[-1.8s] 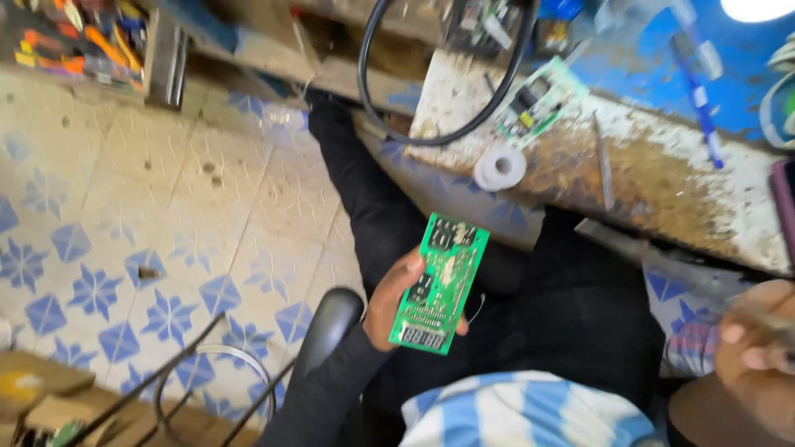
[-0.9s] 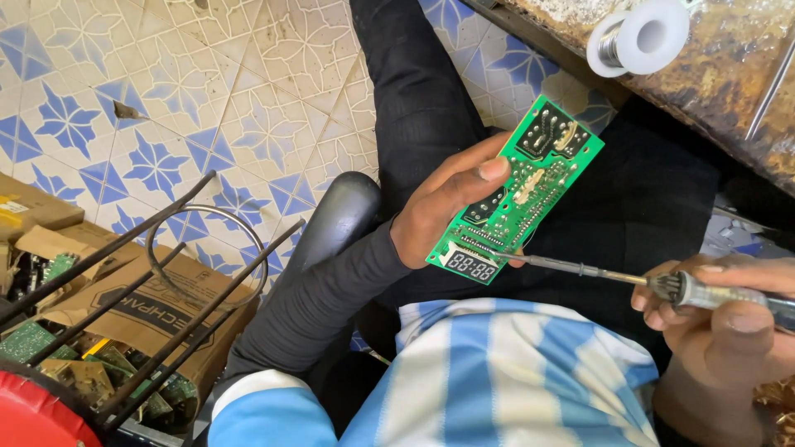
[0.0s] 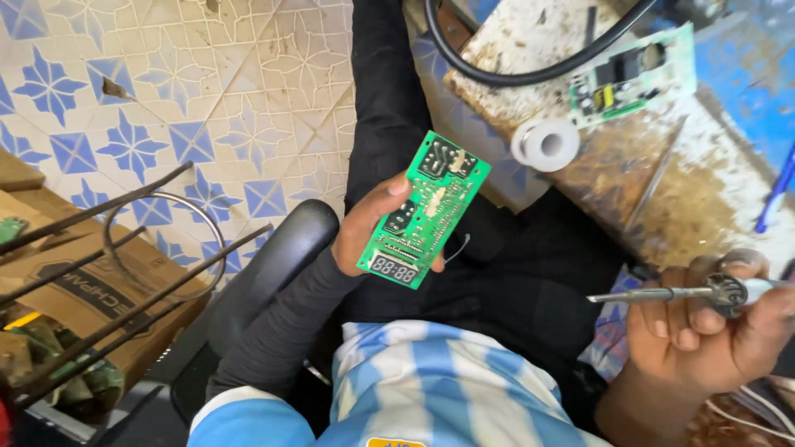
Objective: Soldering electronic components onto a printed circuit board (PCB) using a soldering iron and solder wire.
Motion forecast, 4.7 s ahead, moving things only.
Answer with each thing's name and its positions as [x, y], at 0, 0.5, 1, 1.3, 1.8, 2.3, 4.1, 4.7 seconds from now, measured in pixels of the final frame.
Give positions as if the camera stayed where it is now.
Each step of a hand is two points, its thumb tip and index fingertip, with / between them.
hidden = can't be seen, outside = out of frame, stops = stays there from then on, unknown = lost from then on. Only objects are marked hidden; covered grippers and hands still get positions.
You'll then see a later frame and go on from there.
green circuit board with digit display: [425, 210] [446, 200] [458, 202] [451, 201] [448, 199] [450, 199] [459, 203] [452, 195]
soldering iron: [724, 294] [725, 354] [599, 320] [586, 292] [583, 282] [583, 276] [622, 319] [574, 316]
short piece of thin silver wire: [461, 248] [483, 244] [482, 244] [466, 242] hidden hidden [474, 236] hidden
left hand: [405, 194]/[443, 167] [431, 175]/[480, 188] [446, 189]/[488, 162] [439, 179]/[492, 161] [448, 213]/[481, 163] [436, 180]/[490, 157] [447, 183]/[491, 156] [435, 178]/[485, 153]
right hand: [781, 292]/[731, 268] [792, 394]/[755, 352] [633, 341]/[615, 309] [622, 316]/[616, 288] [625, 295]/[606, 278] [629, 279]/[608, 269] [667, 356]/[644, 322] [627, 345]/[597, 313]

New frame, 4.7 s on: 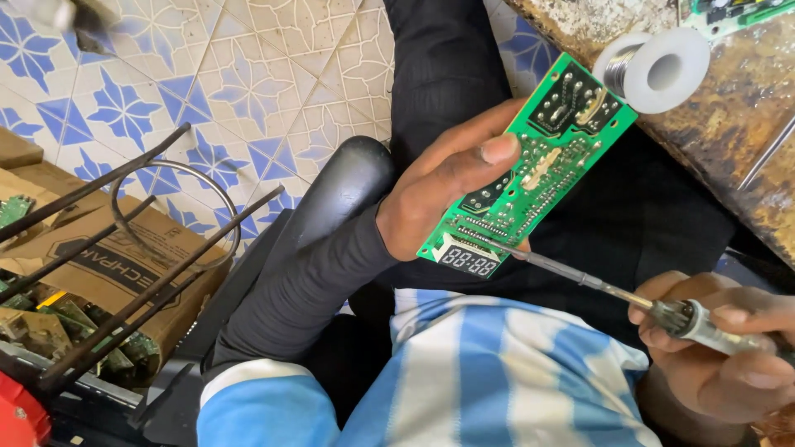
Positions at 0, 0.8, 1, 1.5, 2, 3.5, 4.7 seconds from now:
green circuit board with digit display: [528, 168] [530, 173] [530, 171] [532, 178] [534, 181] [537, 183] [539, 186]
soldering iron: [681, 319] [689, 328] [682, 316] [685, 313] [678, 296] [681, 284] [711, 307]
left hand: [513, 147]/[576, 98] [516, 151]/[581, 105] [520, 152]/[583, 102] [519, 157]/[582, 109] [523, 161]/[589, 115] [532, 164]/[590, 124] [533, 162]/[592, 121]
right hand: [769, 368]/[718, 318] [755, 370]/[728, 329] [758, 367]/[699, 327] [743, 364]/[683, 334] [759, 333]/[673, 314] [769, 314]/[719, 270] [780, 336]/[697, 339]

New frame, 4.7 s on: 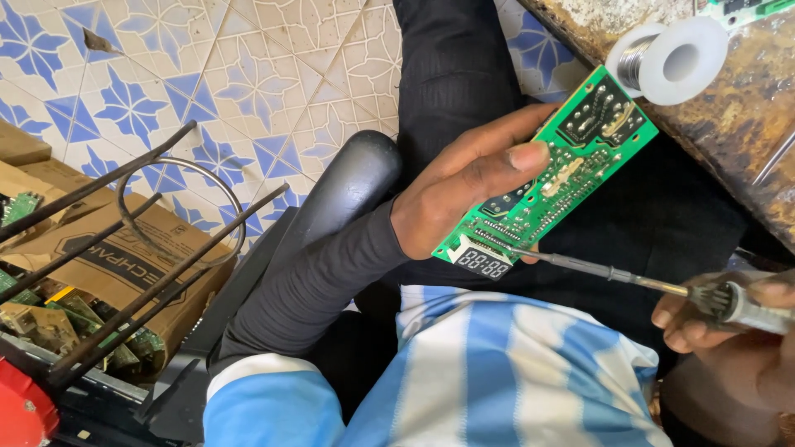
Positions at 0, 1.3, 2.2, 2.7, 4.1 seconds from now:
soldering iron: [719, 300] [715, 320] [709, 330] [692, 348] [716, 287]
right hand: [790, 328]/[705, 333] [764, 364]/[699, 338] [768, 392]/[752, 337] [775, 418]/[728, 366] [782, 314]/[688, 323]

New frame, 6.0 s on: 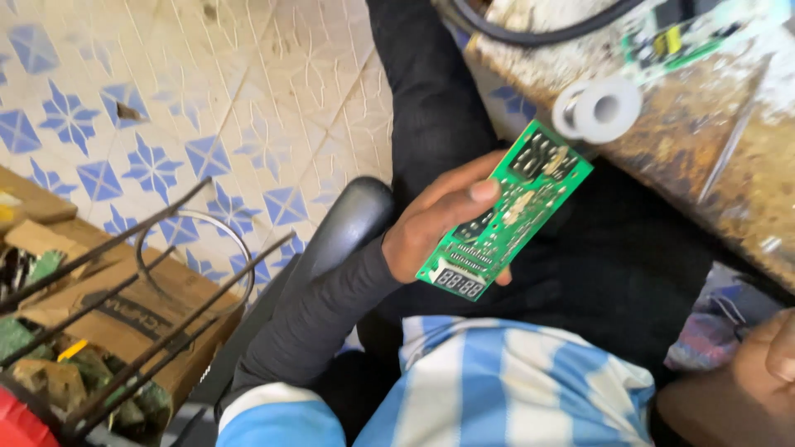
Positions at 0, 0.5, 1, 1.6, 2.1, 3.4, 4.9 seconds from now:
green circuit board with digit display: [506, 211] [493, 222] [495, 213] [496, 207] [492, 209] [489, 212] [469, 148]
soldering iron: hidden outside [704, 289] [665, 308] [647, 306] [665, 323] hidden
left hand: [495, 187]/[546, 157] [505, 269]/[484, 177] [506, 271]/[476, 171] [512, 264]/[500, 170] [499, 229]/[528, 161] [479, 189]/[535, 164] [447, 111]/[495, 149]
right hand: outside/[762, 360] outside [748, 308]/[695, 289] [719, 319]/[685, 306] [702, 326]/[661, 313] [729, 341]/[687, 313] unknown

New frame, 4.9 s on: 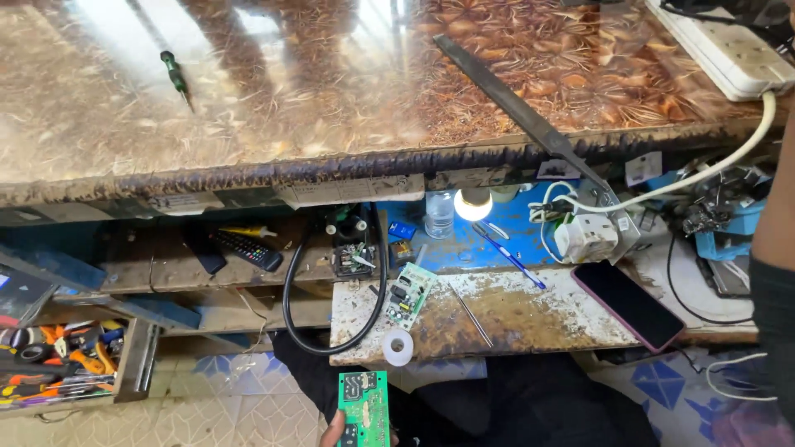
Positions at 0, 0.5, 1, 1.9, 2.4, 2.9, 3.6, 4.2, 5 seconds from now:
green circuit board with digit display: [365, 416] [367, 428] [359, 432] [363, 431] [345, 418] [360, 404] [371, 411] stops
short piece of thin silver wire: hidden [416, 441] [407, 442] [406, 446] hidden hidden [402, 364] [379, 383] [381, 384]
left hand: [337, 405]/[384, 405] [344, 408]/[389, 406] [333, 416]/[380, 402] [336, 414]/[366, 399] [314, 415]/[349, 385] [363, 433]/[359, 407] [388, 425]/[383, 403] [365, 429]/[390, 420] [373, 425]/[393, 417]

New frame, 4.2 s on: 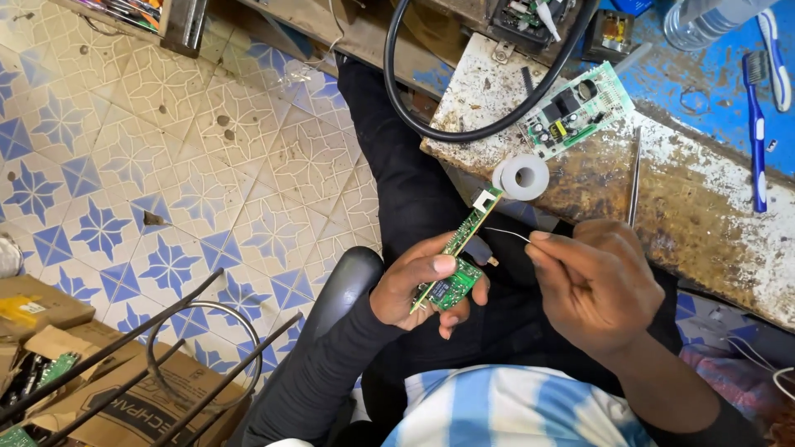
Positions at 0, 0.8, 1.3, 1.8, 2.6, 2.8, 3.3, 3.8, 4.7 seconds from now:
green circuit board with digit display: [457, 252] [466, 252] [457, 246] [456, 250] [452, 249] [453, 250] [458, 260] [452, 274] [454, 277]
short piece of thin silver wire: [511, 233] [507, 231] [501, 245] [487, 256] [498, 271] [495, 270] [494, 264] [490, 267] [483, 263]
left hand: [454, 263]/[482, 264] [470, 269]/[486, 263] [489, 275]/[465, 229] [476, 265]/[459, 244] [489, 264]/[455, 259] [494, 267]/[456, 260] [496, 279]/[475, 258] [482, 287]/[475, 281] [478, 281]/[481, 283]
right hand: [539, 248]/[542, 240] [522, 239]/[520, 238] [513, 255]/[513, 243] [505, 252]/[493, 257] [503, 279]/[500, 269] [504, 281]/[498, 268] [510, 275]/[502, 260] [507, 276]/[505, 264] [510, 262]/[490, 260]

